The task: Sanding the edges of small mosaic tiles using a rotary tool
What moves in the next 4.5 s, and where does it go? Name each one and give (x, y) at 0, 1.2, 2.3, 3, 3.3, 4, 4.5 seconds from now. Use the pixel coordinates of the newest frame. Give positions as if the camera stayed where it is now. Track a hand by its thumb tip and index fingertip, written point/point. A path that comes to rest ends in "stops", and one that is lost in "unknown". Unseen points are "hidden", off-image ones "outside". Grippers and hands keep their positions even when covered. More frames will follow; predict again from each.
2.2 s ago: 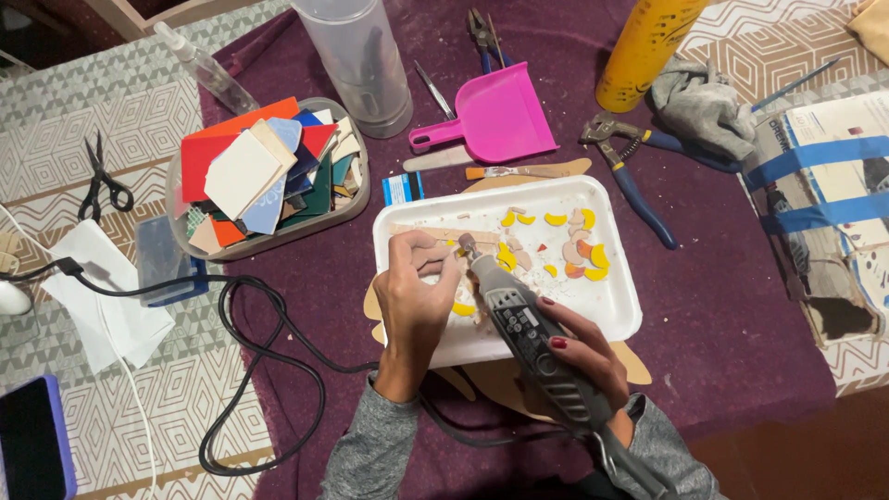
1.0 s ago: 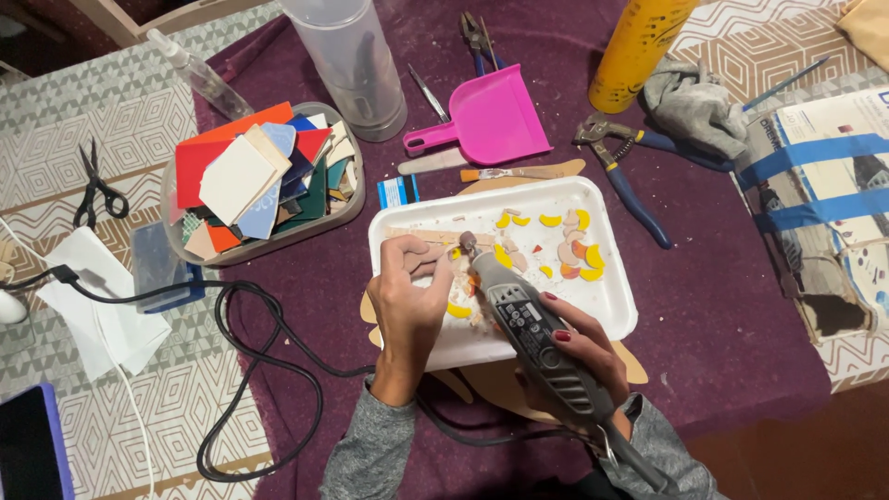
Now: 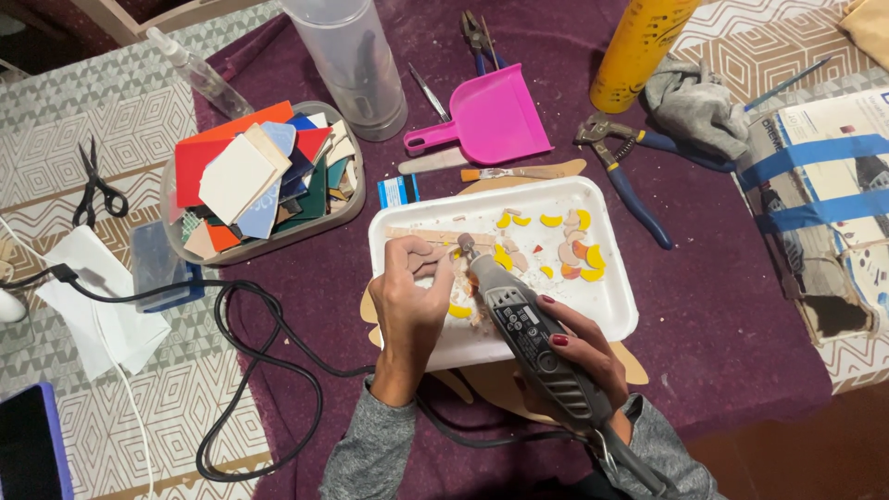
left hand: (443, 259)/(428, 253) (446, 261)/(428, 248) (452, 256)/(446, 244) (457, 250)/(454, 256) (446, 258)/(454, 258) (445, 263)/(458, 261) (444, 260)/(456, 254)
right hand: (518, 380)/(555, 344) (514, 391)/(544, 350) (531, 374)/(581, 356) (519, 395)/(560, 361) (518, 394)/(562, 361) (528, 387)/(575, 353) (529, 381)/(575, 343)

